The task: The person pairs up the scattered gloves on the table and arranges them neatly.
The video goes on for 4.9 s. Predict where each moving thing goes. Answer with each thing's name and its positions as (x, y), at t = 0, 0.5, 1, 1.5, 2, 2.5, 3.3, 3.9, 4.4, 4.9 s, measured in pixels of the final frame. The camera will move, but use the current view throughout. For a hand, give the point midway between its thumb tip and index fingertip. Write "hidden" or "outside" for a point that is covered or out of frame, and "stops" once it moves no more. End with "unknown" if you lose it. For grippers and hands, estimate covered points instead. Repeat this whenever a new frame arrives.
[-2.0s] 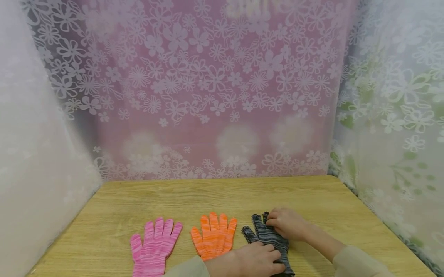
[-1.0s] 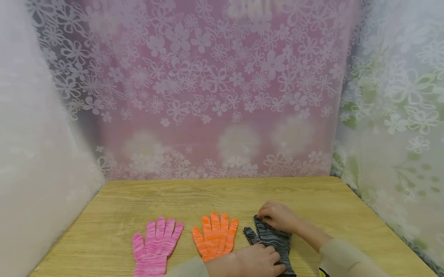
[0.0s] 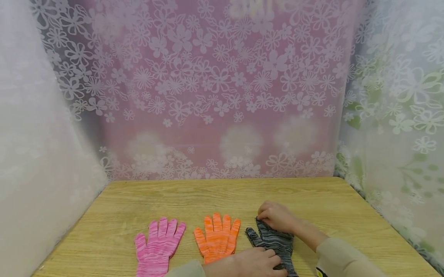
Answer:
left hand: outside outside outside outside outside outside outside outside outside (281, 269)
right hand: (264, 219) (265, 229) (266, 230) (260, 241) (258, 243) (258, 241) (257, 237) (269, 233) (271, 230) (279, 218)

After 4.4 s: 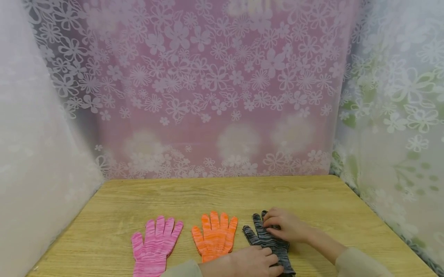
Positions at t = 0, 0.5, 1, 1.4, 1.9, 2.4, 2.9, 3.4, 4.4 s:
left hand: outside (278, 266) (270, 264) outside outside outside stops
right hand: (269, 228) (277, 216) (278, 218) (279, 218) (280, 216) (281, 216) (278, 216) (272, 224) (274, 223)

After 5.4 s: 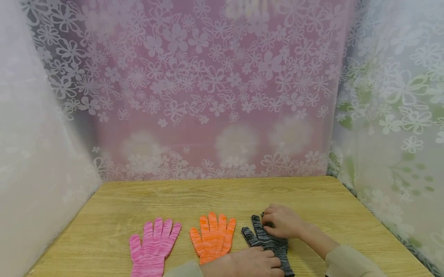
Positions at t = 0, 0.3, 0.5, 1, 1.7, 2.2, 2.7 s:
right hand: (267, 226) (267, 226) (269, 223) (285, 220) (292, 224) (287, 236) unknown

